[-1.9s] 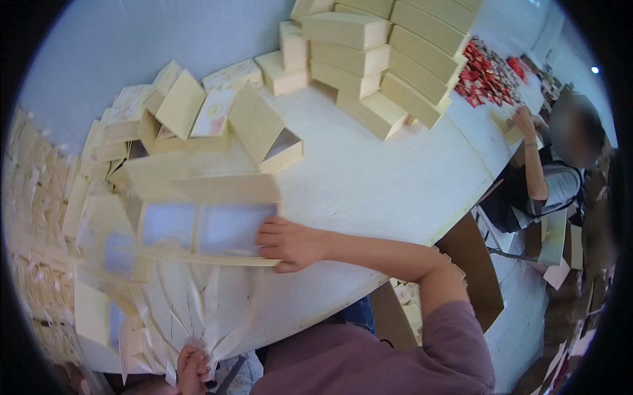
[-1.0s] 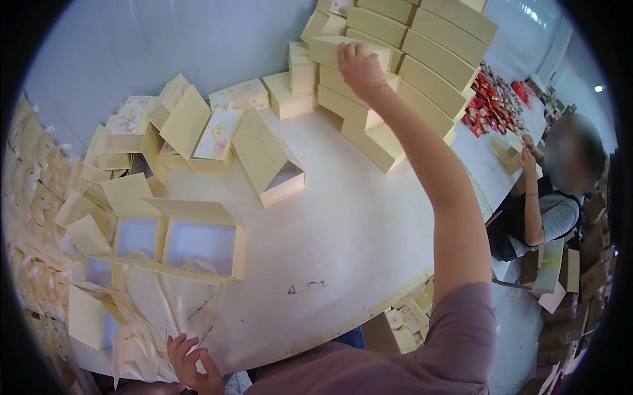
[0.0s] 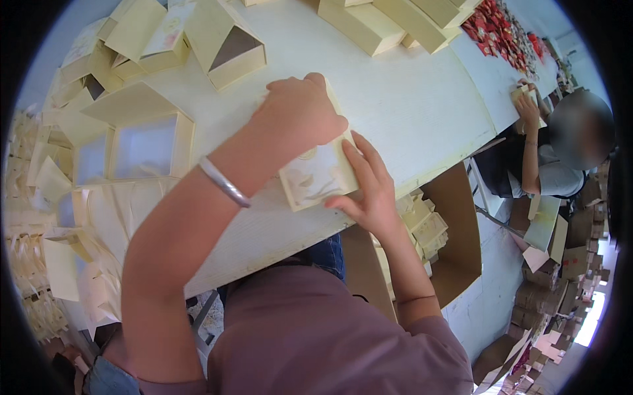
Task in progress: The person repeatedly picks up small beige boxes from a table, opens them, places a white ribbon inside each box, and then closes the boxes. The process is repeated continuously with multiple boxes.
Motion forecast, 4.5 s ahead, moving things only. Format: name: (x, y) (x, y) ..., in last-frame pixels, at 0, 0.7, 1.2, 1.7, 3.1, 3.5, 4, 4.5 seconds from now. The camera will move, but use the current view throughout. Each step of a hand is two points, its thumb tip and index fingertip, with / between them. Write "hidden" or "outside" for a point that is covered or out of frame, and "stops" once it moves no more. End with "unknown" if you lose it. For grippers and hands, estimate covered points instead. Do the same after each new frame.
beige gift box: (312, 153) (328, 142) (325, 138) (333, 140) (344, 131) (341, 125) (325, 126) (317, 141)
white satin ribbon: hidden (330, 148) (331, 148) (463, 279) (347, 196) (341, 194) (427, 91) (435, 117)
left hand: (328, 123)/(303, 86) (260, 146)/(256, 111) (267, 128)/(257, 104) (280, 122)/(272, 98) (241, 144)/(246, 134) (254, 136)/(261, 126) (274, 133)/(273, 121) (214, 113)/(222, 111)
right hand: (323, 206)/(349, 145) (426, 152)/(408, 144) (395, 150)/(398, 143) unknown

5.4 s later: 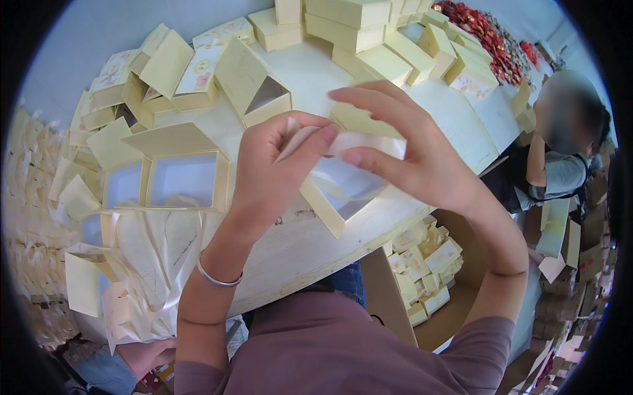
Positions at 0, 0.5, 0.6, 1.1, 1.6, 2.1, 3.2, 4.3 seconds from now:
beige gift box: (341, 178) (341, 178) (341, 178) (314, 181) (311, 186) (311, 184) (336, 182) (190, 320)
white satin ribbon: (366, 144) (385, 197) (391, 197) (337, 173) (335, 170) (324, 173) (233, 271) (129, 294)
left hand: (327, 133)/(330, 130) (327, 110)/(302, 67) (311, 97)/(281, 52) (282, 235)/(281, 224) (307, 229)/(304, 217) (308, 228)/(304, 217) (112, 281)/(119, 282) (142, 333)/(125, 323)
right hand: (351, 143)/(342, 109) (317, 122)/(315, 121) (316, 100)/(316, 107) (354, 192)/(351, 191) (340, 208)/(345, 210) (352, 207)/(353, 206) (345, 243)/(353, 218) (245, 348)/(238, 342)

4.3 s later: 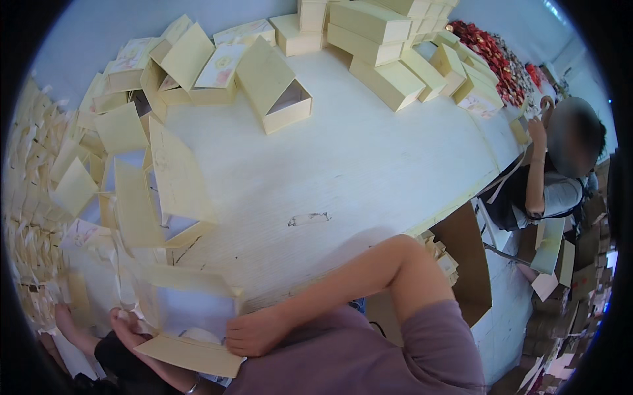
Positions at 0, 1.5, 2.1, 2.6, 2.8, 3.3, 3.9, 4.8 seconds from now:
beige gift box: (193, 318) (140, 251) stops
beige gift box: (368, 22) (402, 31) (332, 188) (332, 182) (335, 186) (357, 174) stops
white satin ribbon: hidden hidden hidden hidden hidden (357, 178) (361, 170) (464, 226)
left hand: (138, 329)/(119, 316) (252, 297)/(258, 299) (344, 193)/(332, 146) (301, 158)/(298, 113) (281, 179)/(278, 158) (298, 180)/(290, 161) (355, 154)/(352, 96) (431, 268)/(438, 253)
right hand: (246, 350)/(239, 343) (432, 43)/(440, 22) (348, 235)/(359, 211) (346, 238)/(361, 211) (361, 225)/(376, 202) (451, 186)/(469, 168) (358, 143)/(351, 140) (514, 201)/(435, 189)

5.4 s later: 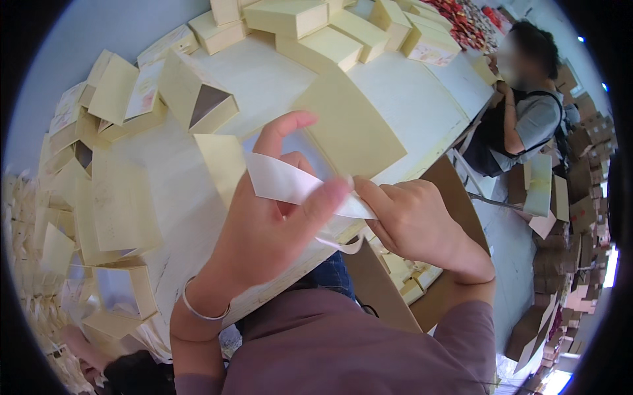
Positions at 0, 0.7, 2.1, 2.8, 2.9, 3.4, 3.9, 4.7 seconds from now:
beige gift box: (297, 158) (297, 158) (278, 176) (285, 161) (283, 160) (260, 170) stops
white satin ribbon: (321, 197) (249, 155) (324, 216) (401, 127) (396, 132) (393, 115) (275, 140) (324, 160)
left hand: (339, 185)/(312, 129) (270, 158)/(238, 88) (237, 194)/(229, 181) (217, 155)/(228, 153) (204, 155)/(218, 152) (113, 163)/(118, 152) (187, 152)/(184, 143) (186, 146)/(183, 144)
right hand: (362, 215)/(363, 190) (270, 152)/(268, 139) (251, 165)/(247, 161) (543, 170)/(561, 120) (558, 155)/(570, 113) (500, 16)/(464, 2) (233, 120)/(280, 129) (203, 137)/(215, 150)

